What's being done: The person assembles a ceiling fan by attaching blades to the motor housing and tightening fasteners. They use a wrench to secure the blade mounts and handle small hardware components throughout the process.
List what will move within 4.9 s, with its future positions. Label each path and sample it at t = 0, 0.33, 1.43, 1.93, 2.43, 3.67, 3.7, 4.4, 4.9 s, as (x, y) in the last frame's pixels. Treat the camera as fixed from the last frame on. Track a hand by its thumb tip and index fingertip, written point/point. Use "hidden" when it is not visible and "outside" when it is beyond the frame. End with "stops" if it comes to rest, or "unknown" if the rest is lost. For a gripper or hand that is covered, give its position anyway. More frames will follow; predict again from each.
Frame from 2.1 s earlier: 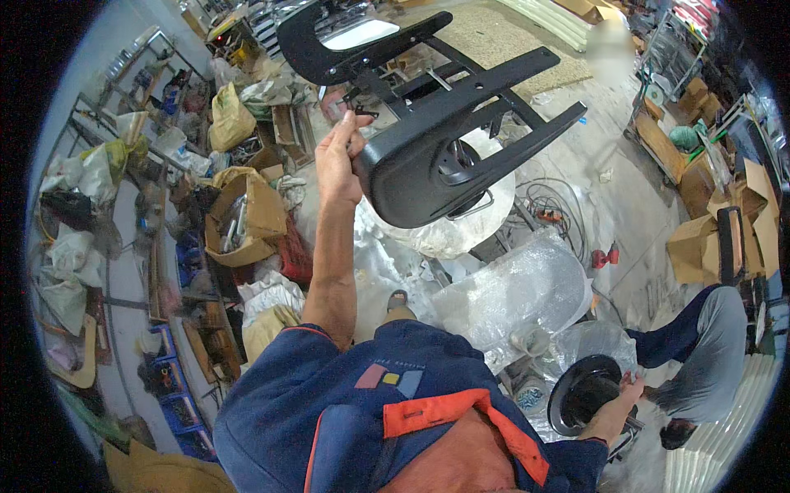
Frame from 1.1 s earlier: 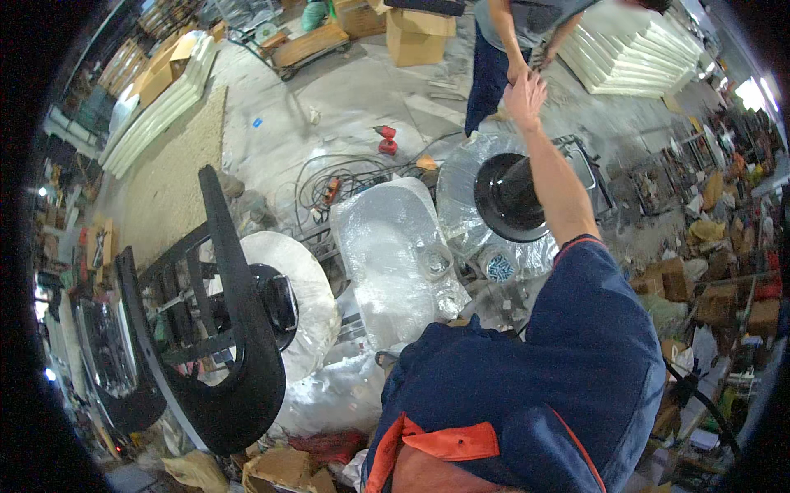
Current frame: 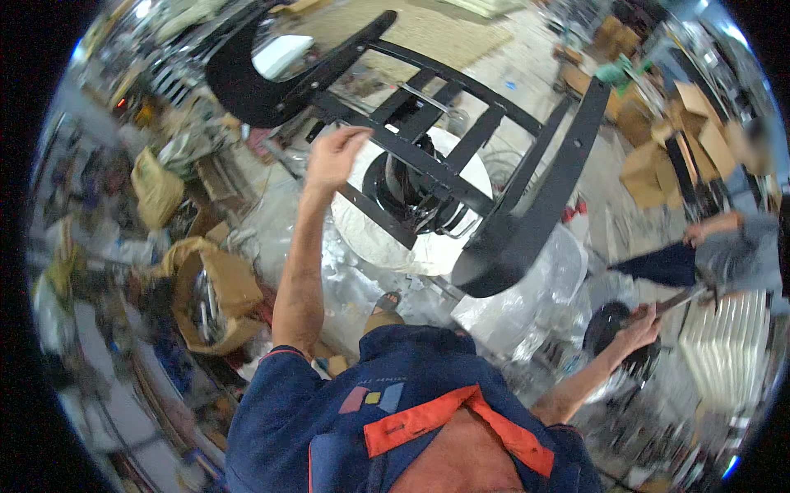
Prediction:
claw hammer: (674, 301) (642, 369) (501, 391) (305, 192) (260, 179) (268, 162) (269, 160) (280, 151) (217, 173)
left hand: (365, 136)/(366, 126) (462, 133)/(455, 122) unknown
right hand: (656, 305)/(654, 303) (620, 367)/(619, 363) (459, 393)/(472, 392) (290, 227)/(305, 228) (256, 202)/(270, 207) (267, 173)/(275, 171) (268, 173)/(275, 171) (281, 164)/(289, 161) (224, 174)/(227, 170)

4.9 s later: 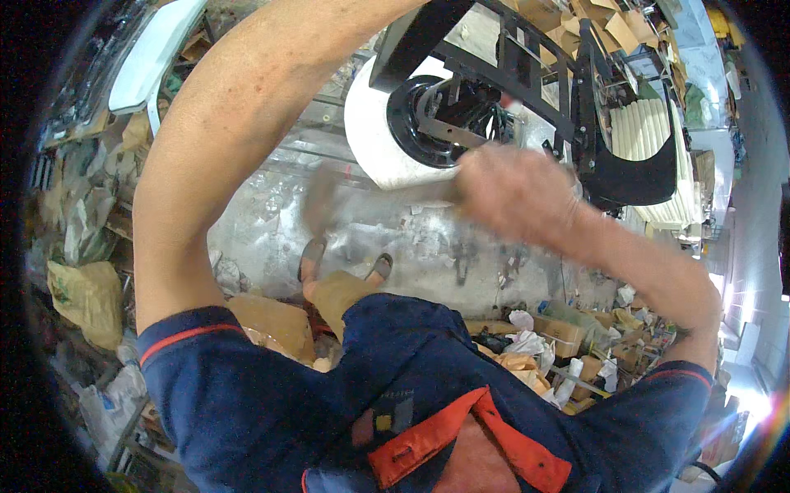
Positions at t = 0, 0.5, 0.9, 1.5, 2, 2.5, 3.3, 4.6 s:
claw hammer: (401, 195) (412, 263) (468, 280) (500, 284) (557, 163) (548, 144) hidden hidden
small steel bolt: hidden hidden hidden hidden (414, 232) (435, 326) (481, 230) (457, 167)
left hand: outside outside outside outside (417, 230)/(412, 233) (448, 323)/(439, 317) (480, 223)/(475, 222) (444, 157)/(451, 163)
right hand: (466, 191)/(475, 181) (451, 279)/(471, 266) (468, 298)/(470, 305) (497, 284)/(490, 297) (558, 176)/(556, 180) (557, 156)/(558, 155) (557, 174)/(557, 167) (466, 174)/(469, 169)

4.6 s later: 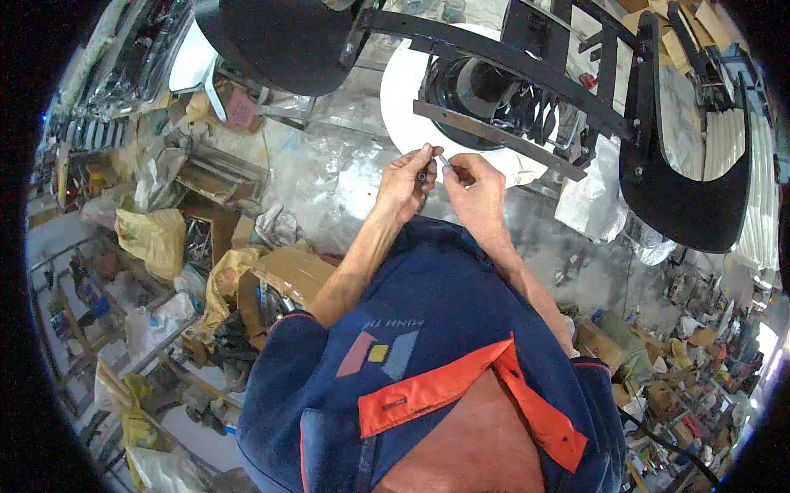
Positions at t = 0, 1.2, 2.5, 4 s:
small steel bolt: (441, 160) (460, 190) hidden hidden
left hand: (428, 149)/(440, 154) (463, 186)/(459, 184) (560, 229)/(553, 233) (568, 251)/(562, 251)
right hand: (447, 170)/(452, 165) (573, 205)/(570, 208) (626, 191)/(625, 191) (624, 200)/(621, 199)

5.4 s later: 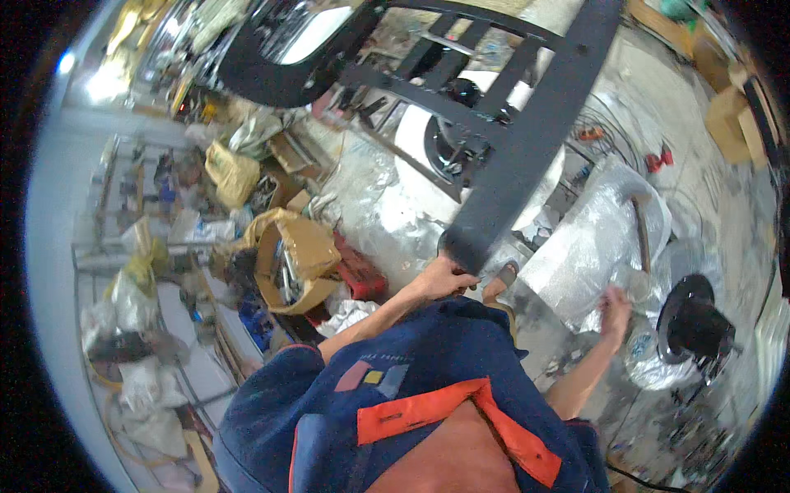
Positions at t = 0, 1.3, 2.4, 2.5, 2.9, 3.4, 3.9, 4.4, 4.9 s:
small steel bolt: hidden (361, 203) (369, 117) (367, 116) (377, 122) (376, 121) (349, 129) (347, 122) (348, 117)
small steel nut: hidden (366, 203) (378, 118) (380, 118) (372, 122) (363, 126) (354, 131) (350, 124) (344, 118)
left hand: (472, 279)/(468, 282) (355, 206)/(361, 202) (363, 117)/(369, 115) (364, 115)/(370, 112) (370, 118)/(381, 118) (372, 118)/(377, 118) (348, 120)/(351, 123) (343, 118)/(342, 122) (344, 111)/(346, 116)
right hand: (609, 284)/(608, 285) (364, 207)/(367, 207) (376, 117)/(382, 116) (378, 116)/(384, 115) (380, 122)/(383, 122) (372, 119)/(374, 121) (354, 127)/(357, 129) (346, 128)/(352, 126) (342, 120)/(349, 122)

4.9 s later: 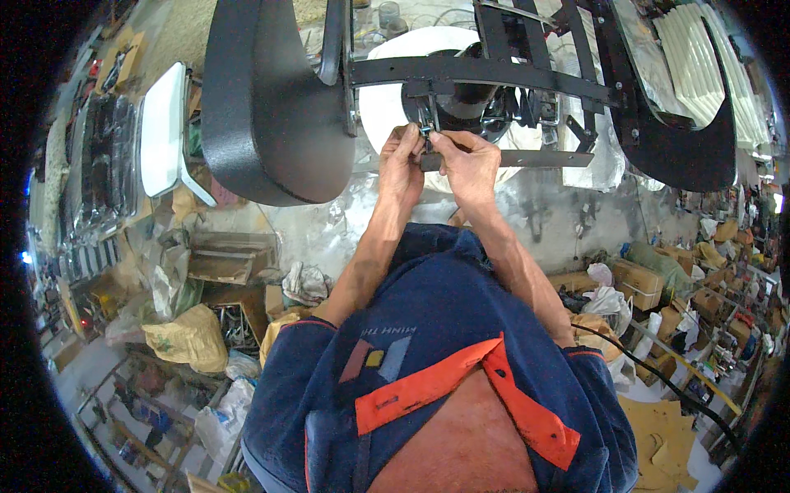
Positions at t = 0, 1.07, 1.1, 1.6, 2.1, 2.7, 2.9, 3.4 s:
right hand: (434, 137)/(435, 136) (436, 146)/(434, 141) (437, 147)/(435, 141) (437, 143)/(435, 139) (436, 136)/(436, 136) (432, 149)/(435, 137) (435, 146)/(434, 138) (432, 158)/(433, 144)

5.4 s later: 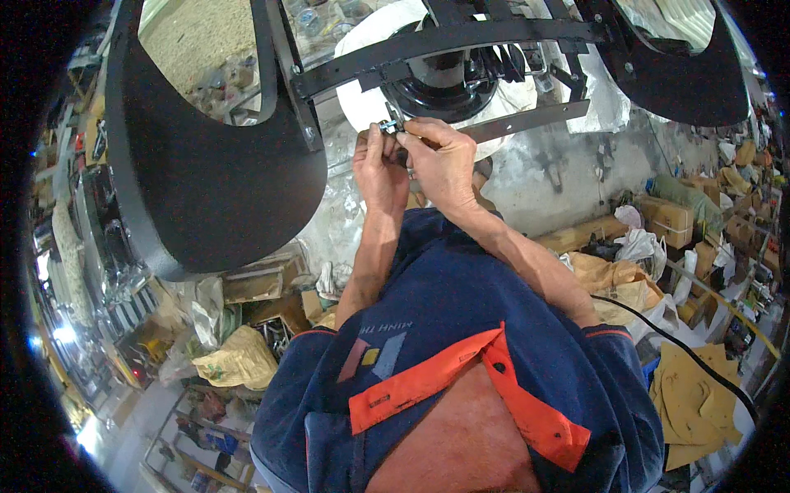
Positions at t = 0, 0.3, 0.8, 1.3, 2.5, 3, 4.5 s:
small steel bolt: (386, 126) (385, 122) (385, 122) (384, 120) (384, 114) (395, 122) (404, 115)
small steel nut: (394, 128) (392, 123) (391, 123) (390, 121) (389, 117) (401, 120) (415, 109)
hinged flat steel bar: (494, 128) (494, 128) (494, 128) (494, 128) (494, 128) (485, 114) (490, 93)
left hand: (369, 126)/(378, 139) (371, 122)/(378, 138) (371, 120)/(377, 136) (369, 120)/(378, 133) (369, 113)/(375, 120) (339, 114)/(377, 110) (386, 105)/(394, 110)
right hand: (404, 137)/(406, 124) (406, 129)/(405, 125) (424, 148)/(426, 124) (410, 142)/(409, 125) (396, 129)/(403, 134) (401, 162)/(406, 149) (419, 105)/(417, 104)

